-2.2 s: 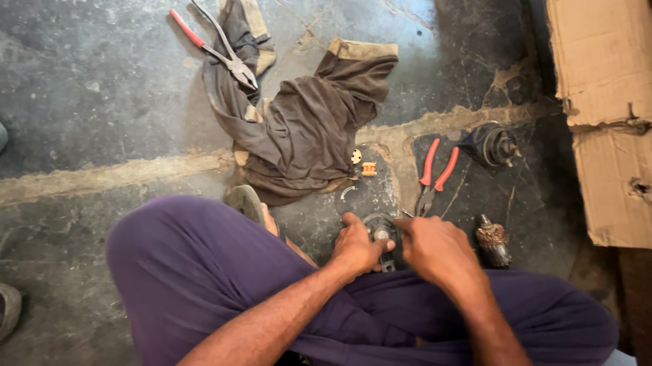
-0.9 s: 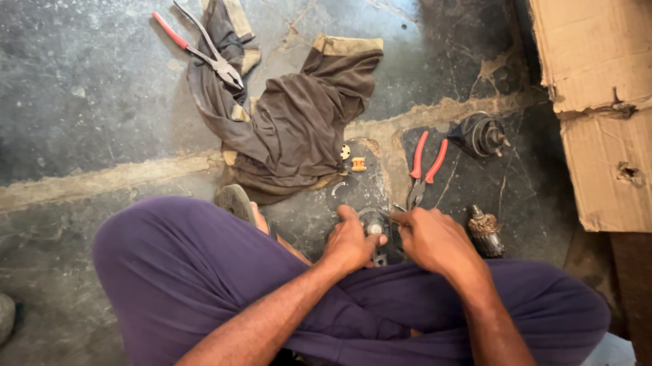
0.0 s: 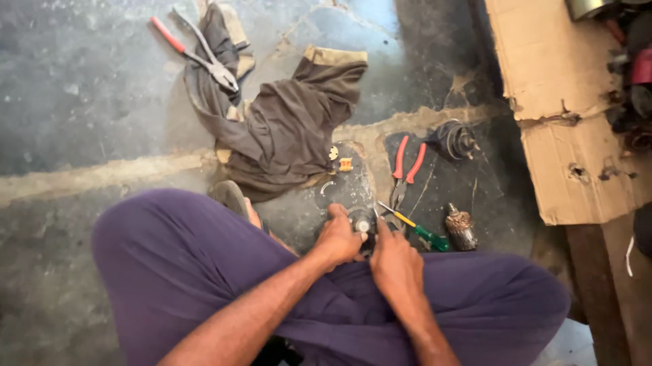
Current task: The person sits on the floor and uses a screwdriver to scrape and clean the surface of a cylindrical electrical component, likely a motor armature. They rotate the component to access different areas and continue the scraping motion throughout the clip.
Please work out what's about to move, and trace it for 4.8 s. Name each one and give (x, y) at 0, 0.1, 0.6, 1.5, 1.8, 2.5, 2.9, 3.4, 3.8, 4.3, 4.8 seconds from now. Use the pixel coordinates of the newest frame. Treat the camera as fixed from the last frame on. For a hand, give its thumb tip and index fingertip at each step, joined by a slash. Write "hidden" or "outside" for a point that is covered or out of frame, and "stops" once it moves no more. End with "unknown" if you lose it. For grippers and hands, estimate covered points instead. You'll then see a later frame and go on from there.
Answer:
small screwdriver with thin steel shaft: (380, 221) (377, 223) (376, 209) (370, 212) (369, 213) (371, 213) (376, 218) (374, 214) (373, 218) (376, 221) (377, 215)
left hand: (362, 237)/(343, 222) (363, 235)/(339, 218) (369, 236)/(339, 196) (367, 234)/(344, 207) stops
right hand: (377, 243)/(380, 221) (380, 239)/(381, 222) (385, 222)/(379, 212) (374, 237)/(373, 215) (379, 225)/(372, 214) (374, 241)/(374, 213) (386, 232)/(379, 219) (382, 224)/(377, 215) (381, 235)/(376, 219) (383, 238)/(378, 221) (391, 230)/(381, 215)

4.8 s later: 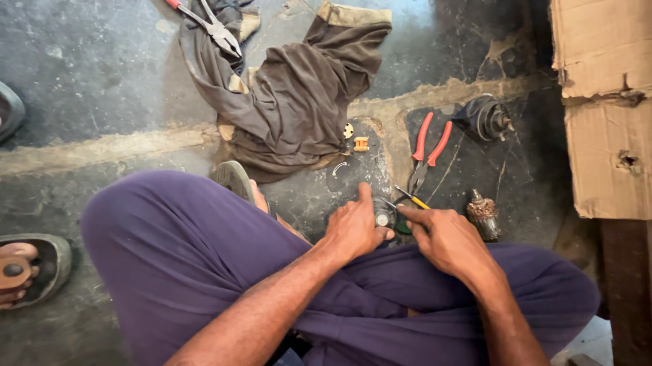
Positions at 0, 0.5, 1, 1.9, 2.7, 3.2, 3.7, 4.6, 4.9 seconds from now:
right hand: (414, 226)/(402, 209) (407, 226)/(396, 209) (400, 238)/(398, 215) (410, 221)/(399, 206) (395, 238)/(396, 211) (402, 231)/(395, 213) (398, 228)/(392, 207) (403, 223)/(396, 208) (404, 215)/(394, 201)

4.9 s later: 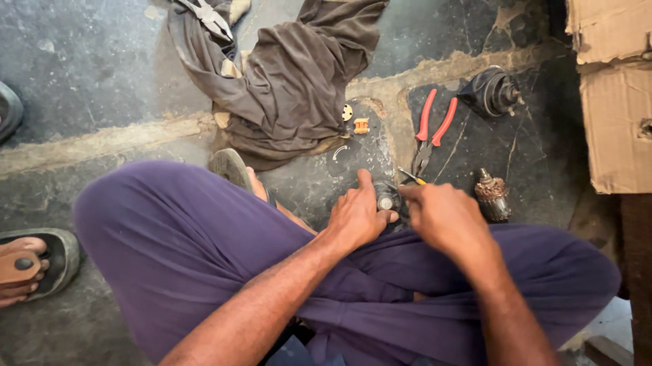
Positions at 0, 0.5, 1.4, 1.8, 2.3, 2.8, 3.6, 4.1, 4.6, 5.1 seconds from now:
right hand: (412, 203)/(403, 189) (408, 222)/(408, 192) (403, 219)/(402, 195) (416, 217)/(411, 198) (420, 202)/(412, 188) (405, 221)/(405, 192) (403, 211)/(401, 192) (400, 209)/(399, 187) (411, 215)/(405, 189) (419, 195)/(412, 182)

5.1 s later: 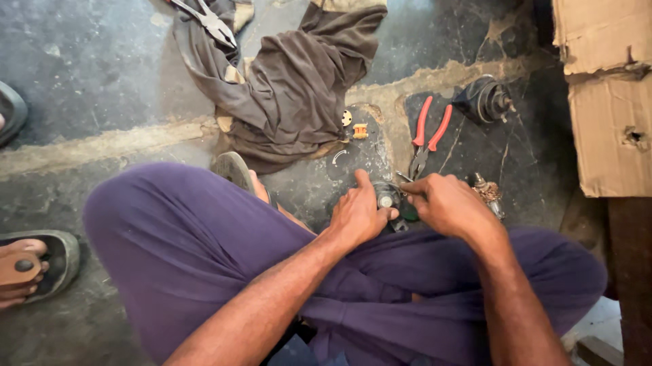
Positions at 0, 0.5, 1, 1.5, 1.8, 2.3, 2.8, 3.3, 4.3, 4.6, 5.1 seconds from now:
right hand: (412, 198)/(404, 186) (399, 215)/(398, 195) (412, 207)/(406, 193) (408, 206)/(401, 190) (399, 206)/(398, 183) (411, 200)/(403, 187) (397, 220)/(396, 190) (412, 208)/(406, 194) (409, 217)/(401, 189) (404, 226)/(403, 195) (413, 209)/(407, 194)

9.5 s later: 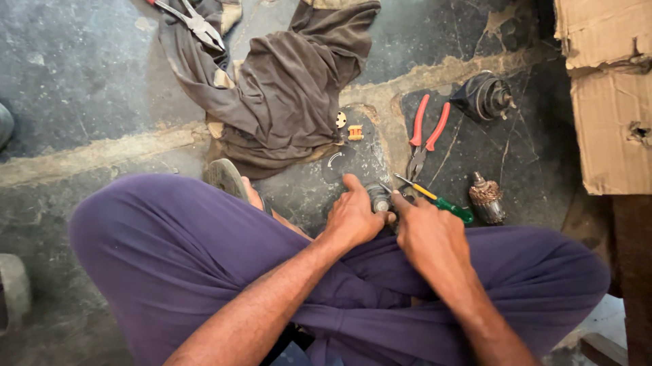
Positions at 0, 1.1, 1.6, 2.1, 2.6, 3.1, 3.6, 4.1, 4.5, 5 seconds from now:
small screwdriver with thin steel shaft: (392, 193) (400, 193) (397, 197) (400, 191) (397, 194) (406, 198) (398, 191) (392, 189) (397, 195) (395, 193)
right hand: (404, 217)/(397, 196) (406, 214)/(402, 197) (401, 215)/(402, 194) (413, 206)/(405, 193) (402, 219)/(399, 195) (411, 215)/(407, 196) (409, 206)/(403, 192) (404, 207)/(396, 194) (389, 222)/(393, 190) (412, 205)/(401, 191)

